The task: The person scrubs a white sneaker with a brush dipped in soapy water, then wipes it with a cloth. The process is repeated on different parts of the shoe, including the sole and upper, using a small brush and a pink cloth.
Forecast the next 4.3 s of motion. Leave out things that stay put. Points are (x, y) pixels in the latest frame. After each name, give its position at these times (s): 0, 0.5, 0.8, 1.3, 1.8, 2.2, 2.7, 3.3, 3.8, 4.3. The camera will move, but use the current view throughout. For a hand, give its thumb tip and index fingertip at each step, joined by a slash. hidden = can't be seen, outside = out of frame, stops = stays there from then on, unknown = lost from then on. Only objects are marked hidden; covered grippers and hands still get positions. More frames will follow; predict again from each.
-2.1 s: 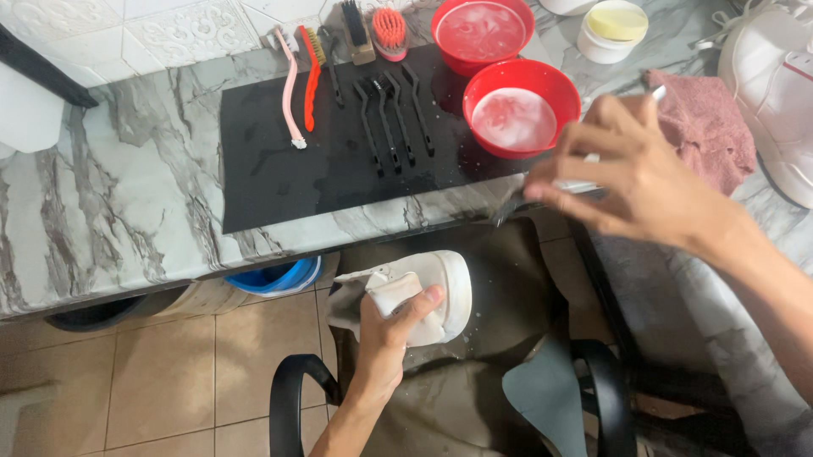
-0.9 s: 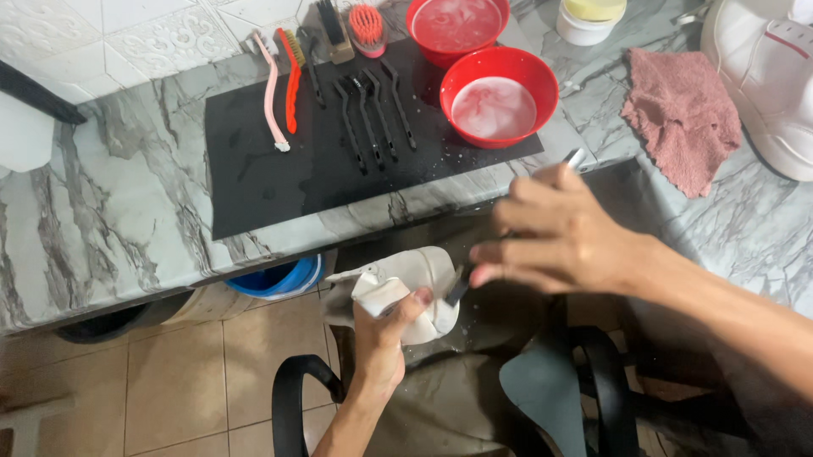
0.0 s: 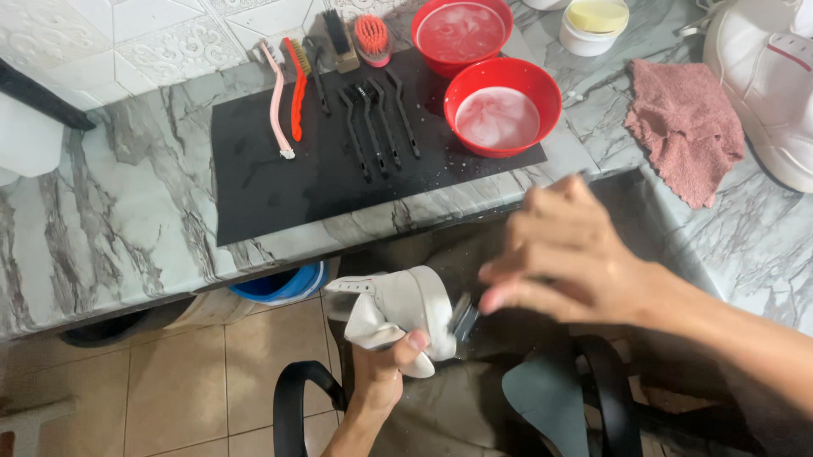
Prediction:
white sneaker: (396, 312) (393, 302) (394, 297) (407, 299) (404, 296) (397, 293) (393, 292) (399, 295) stops
black brush with brass bristles: (506, 267) (537, 79) (531, 87) (518, 224) (517, 210) (503, 262) (543, 100) (534, 42) (502, 20) (535, 93)
left hand: (422, 343)/(411, 300) (400, 311)/(394, 300) (399, 295)/(397, 281) (437, 300)/(427, 311) (433, 303)/(426, 287) (420, 296)/(404, 302) (397, 284)/(397, 279) (393, 292)/(395, 284) (395, 288)/(397, 282) (399, 288)/(399, 285)
right hand: (484, 296)/(493, 270) (543, 104)/(533, 79) (543, 104)/(529, 88) (466, 248)/(513, 267) (465, 231)/(508, 252) (459, 257)/(505, 276) (523, 116)/(540, 121) (540, 58)/(520, 40) (507, 24)/(492, 17) (546, 92)/(542, 76)

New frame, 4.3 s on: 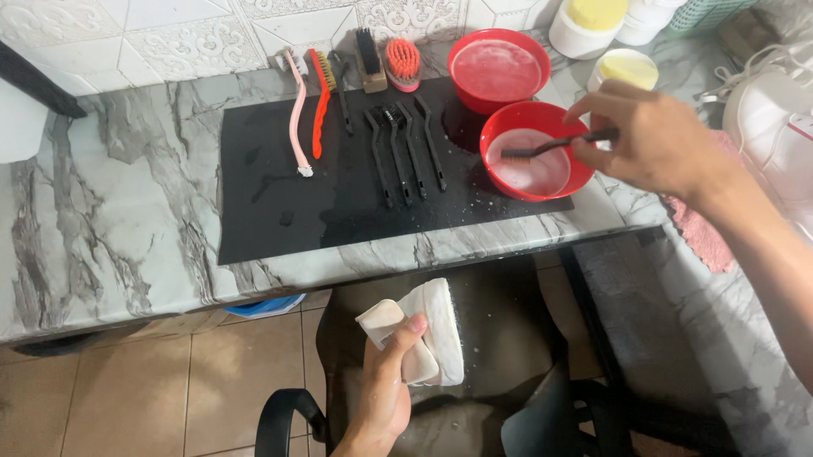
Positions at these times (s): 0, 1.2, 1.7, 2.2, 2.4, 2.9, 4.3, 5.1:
white sneaker: (417, 330) (420, 338) (419, 337) (407, 328) (398, 324) (400, 333) (386, 317) (378, 320)
black brush with brass bristles: (569, 141) (558, 295) (552, 314) (540, 233) (482, 198) (468, 327) (462, 324) (568, 145)
left hand: (418, 328)/(414, 323) (458, 344)/(447, 335) (454, 343)/(446, 327) (411, 322)/(402, 306) (395, 317)/(384, 296) (413, 318)/(401, 307) (382, 319)/(364, 300) (378, 321)/(360, 297)
right hand: (582, 142)/(577, 125) (526, 355)/(541, 334) (515, 367)/(535, 339) (508, 246)/(534, 224) (493, 229)/(473, 187) (479, 356)/(465, 326) (478, 347)/(460, 318) (563, 160)/(568, 148)

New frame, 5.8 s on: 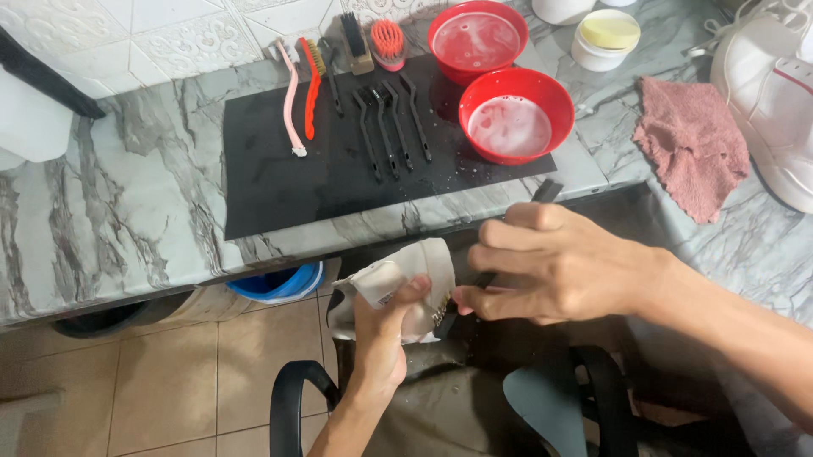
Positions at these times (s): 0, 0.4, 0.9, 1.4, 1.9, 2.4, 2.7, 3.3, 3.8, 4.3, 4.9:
white sneaker: (396, 288) (394, 291) (396, 290) (395, 288) (398, 290) (395, 288) (395, 288) (390, 289) (387, 294) (388, 303) (374, 298)
black brush with brass bristles: (493, 264) (518, 224) (526, 234) (524, 233) (524, 235) (522, 235) (495, 278) (523, 224) (502, 239) (489, 279) (423, 138)
left hand: (423, 289)/(415, 294) (420, 288)/(412, 286) (421, 285)/(420, 273) (419, 285)/(414, 275) (421, 286)/(417, 277) (414, 283)/(410, 273) (416, 282)/(409, 274) (414, 284)/(408, 277) (414, 301)/(411, 285) (410, 311)/(404, 285) (380, 306)/(376, 287)
right hand: (476, 298)/(472, 291) (478, 286)/(481, 271) (477, 274)/(488, 274) (474, 276)/(491, 280) (471, 280)/(495, 283) (469, 281)/(493, 284) (468, 296)/(481, 296) (464, 281)/(482, 272) (462, 289)/(481, 275) (460, 312)/(467, 288) (448, 155)/(431, 141)

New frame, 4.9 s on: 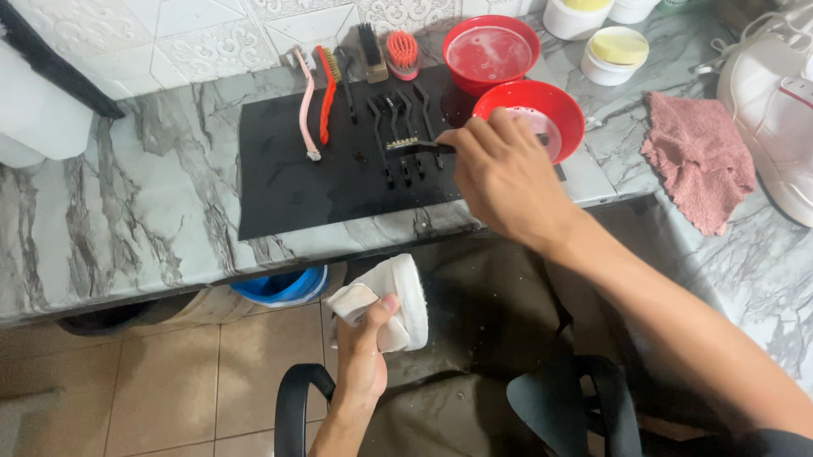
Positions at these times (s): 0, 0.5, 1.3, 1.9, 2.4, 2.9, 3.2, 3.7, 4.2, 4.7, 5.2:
white sneaker: (384, 302) (386, 300) (420, 285) (396, 302) (404, 304) (415, 309) (381, 283) (367, 269) (389, 298) (377, 314) (413, 324)
black brush with brass bristles: (445, 147) (446, 172) (466, 177) stops
pink cloth: (699, 156) (699, 156) (627, 199) (485, 279) (512, 244) (547, 245) (443, 337) (419, 299) (510, 273) (441, 273) (501, 219)
left hand: (390, 310)/(385, 292) (383, 301)/(375, 281) (425, 279)/(418, 260) (427, 313)/(418, 298) (431, 316)/(421, 291) (433, 325)/(424, 303) (370, 284)/(386, 274) (348, 274)/(383, 264) (449, 354)/(414, 306) (475, 388)/(423, 318) (350, 366)/(396, 307)
right hand: (462, 165)/(447, 150) (445, 190)/(444, 171) (608, 244)/(612, 248) (462, 312)/(467, 260) (496, 287)/(469, 269) (519, 255)/(466, 234) (458, 373)/(447, 345) (457, 340)/(449, 319) (501, 315)/(491, 317) (442, 309)/(450, 299) (490, 241)/(501, 301)

